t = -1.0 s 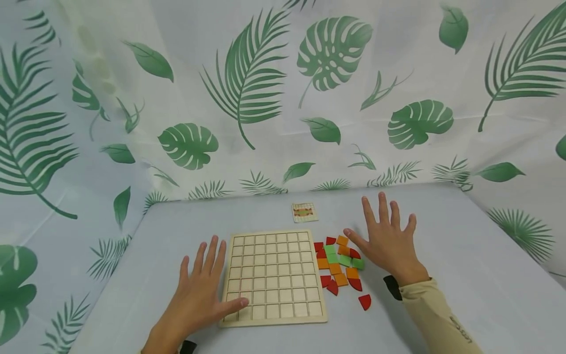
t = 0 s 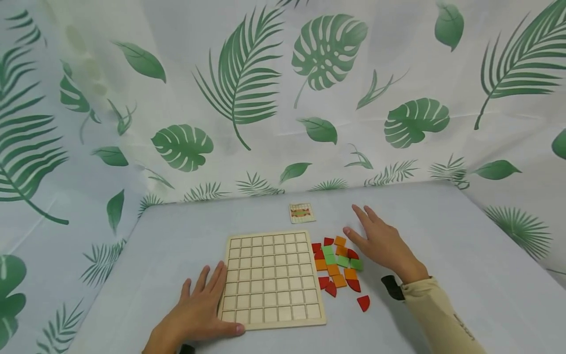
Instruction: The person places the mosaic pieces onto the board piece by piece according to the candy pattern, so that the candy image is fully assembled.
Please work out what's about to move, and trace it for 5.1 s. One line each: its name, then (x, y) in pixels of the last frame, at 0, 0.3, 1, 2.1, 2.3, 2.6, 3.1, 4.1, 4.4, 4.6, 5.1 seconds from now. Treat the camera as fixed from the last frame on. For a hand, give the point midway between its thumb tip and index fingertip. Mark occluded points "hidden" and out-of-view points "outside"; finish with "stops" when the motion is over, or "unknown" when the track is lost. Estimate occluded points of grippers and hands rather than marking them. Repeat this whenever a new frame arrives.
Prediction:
red quarter-circle tile: (352, 254) (352, 254) (352, 254) (352, 253) (352, 253) (354, 252) (355, 242) (316, 233) (300, 233) (291, 233) (271, 237)
right hand: (358, 220) (352, 226) (341, 234) (357, 255) (358, 255) (361, 255) (362, 243) (325, 232) (309, 232) (301, 232) (280, 236)

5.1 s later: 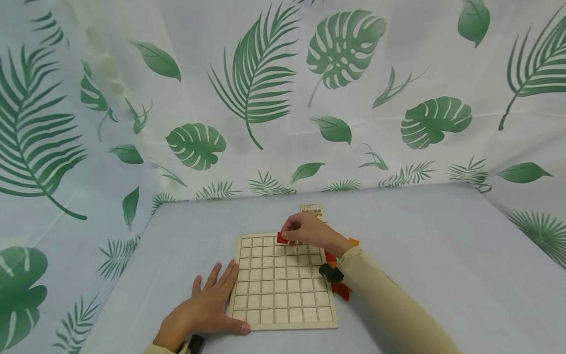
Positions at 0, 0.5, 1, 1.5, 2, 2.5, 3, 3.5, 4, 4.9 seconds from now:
red quarter-circle tile: (282, 238) (261, 246) (247, 256) (245, 261) stops
right hand: (292, 236) (271, 244) (257, 252) (256, 257) (256, 258) (257, 259) (254, 254) (272, 241) (305, 226) (352, 220)

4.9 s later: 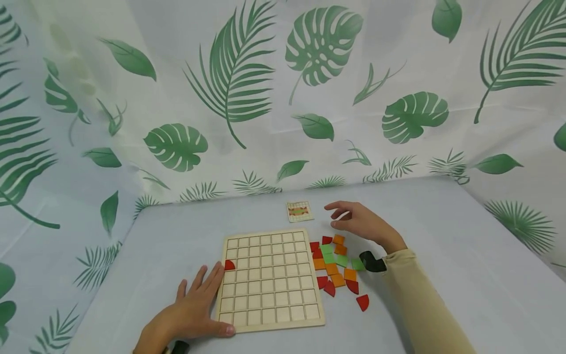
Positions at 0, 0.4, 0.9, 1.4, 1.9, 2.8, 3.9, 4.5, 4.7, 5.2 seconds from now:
orange square tile: (339, 240) (339, 240) (339, 240) (342, 238) (339, 234) (315, 235) (266, 241) (243, 253) (236, 258) (229, 272)
right hand: (336, 217) (343, 229) (347, 239) (350, 239) (345, 230) (325, 233) (280, 238) (257, 251) (251, 255) (243, 266)

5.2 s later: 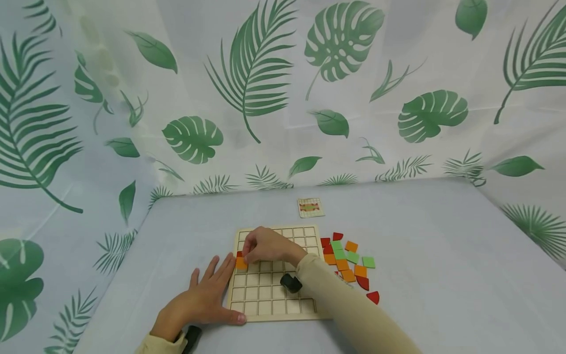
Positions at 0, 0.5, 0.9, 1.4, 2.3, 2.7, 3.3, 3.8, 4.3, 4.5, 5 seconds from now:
right hand: (255, 259) (256, 261) (255, 262) (256, 262) (261, 250) (285, 237) (316, 225) (339, 223) (347, 232) (347, 235) (348, 237)

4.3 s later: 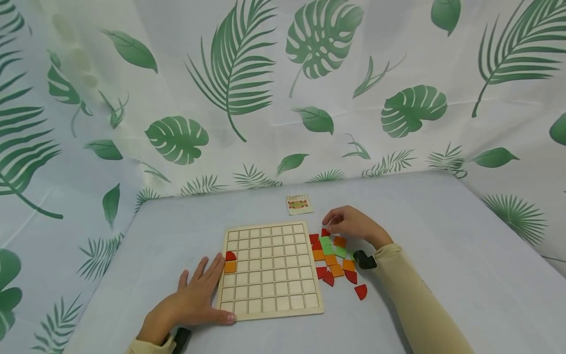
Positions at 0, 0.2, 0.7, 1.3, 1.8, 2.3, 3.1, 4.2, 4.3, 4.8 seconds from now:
red quarter-circle tile: (325, 232) (324, 232) (326, 231) (326, 227) (313, 231) (300, 232) (279, 245) (237, 267) (234, 269) (228, 279)
right hand: (335, 228) (334, 231) (336, 233) (334, 225) (321, 227) (311, 230) (290, 241) (252, 263) (249, 266) (243, 274)

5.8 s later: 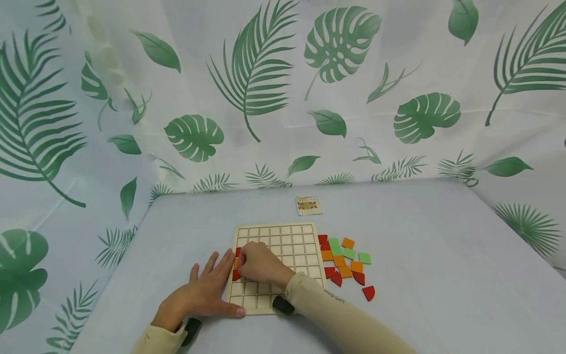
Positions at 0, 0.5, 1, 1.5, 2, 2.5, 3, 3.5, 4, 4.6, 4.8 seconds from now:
red quarter-circle tile: (323, 238) (323, 238) (323, 238) (323, 238) (323, 238) (323, 238) (325, 238) (322, 234) (313, 232) (301, 233) (293, 233)
right hand: (253, 270) (253, 270) (276, 250) (313, 227) (334, 222) (331, 238) (334, 237) (330, 233) (322, 234) (310, 233) (306, 233)

